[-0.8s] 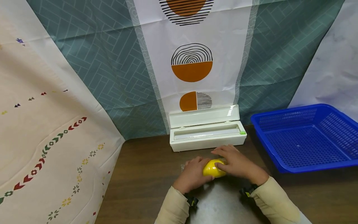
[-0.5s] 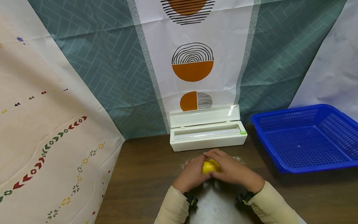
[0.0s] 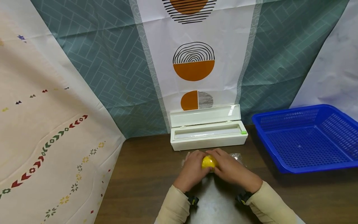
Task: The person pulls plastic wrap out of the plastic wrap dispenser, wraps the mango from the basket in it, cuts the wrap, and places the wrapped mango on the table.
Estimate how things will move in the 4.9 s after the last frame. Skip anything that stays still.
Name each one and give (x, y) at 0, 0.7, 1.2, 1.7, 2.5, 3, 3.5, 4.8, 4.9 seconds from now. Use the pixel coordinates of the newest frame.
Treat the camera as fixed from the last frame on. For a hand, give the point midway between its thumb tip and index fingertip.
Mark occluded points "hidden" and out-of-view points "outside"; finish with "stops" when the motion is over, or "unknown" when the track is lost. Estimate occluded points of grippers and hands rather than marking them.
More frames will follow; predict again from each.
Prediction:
right hand: (208, 159) (209, 154) (207, 154) (209, 156) (208, 158) (203, 157) (208, 155) (217, 147) (218, 146)

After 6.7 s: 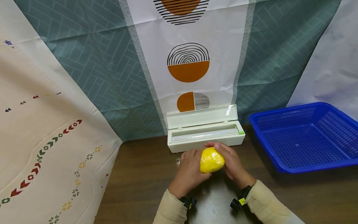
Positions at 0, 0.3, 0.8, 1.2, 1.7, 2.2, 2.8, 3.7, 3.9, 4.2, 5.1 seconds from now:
left hand: (207, 162) (209, 159) (214, 152) (209, 149) (198, 148) (194, 148) (192, 146) (188, 146) stops

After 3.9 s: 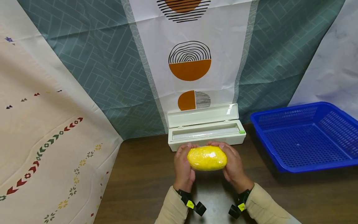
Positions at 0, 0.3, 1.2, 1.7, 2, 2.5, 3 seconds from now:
yellow mango in plastic wrap: (207, 158) (206, 159) (206, 158) (206, 159) (205, 158) (200, 154) hidden
left hand: (188, 146) (188, 146) (188, 145) (188, 146) (186, 144) (181, 141) unknown

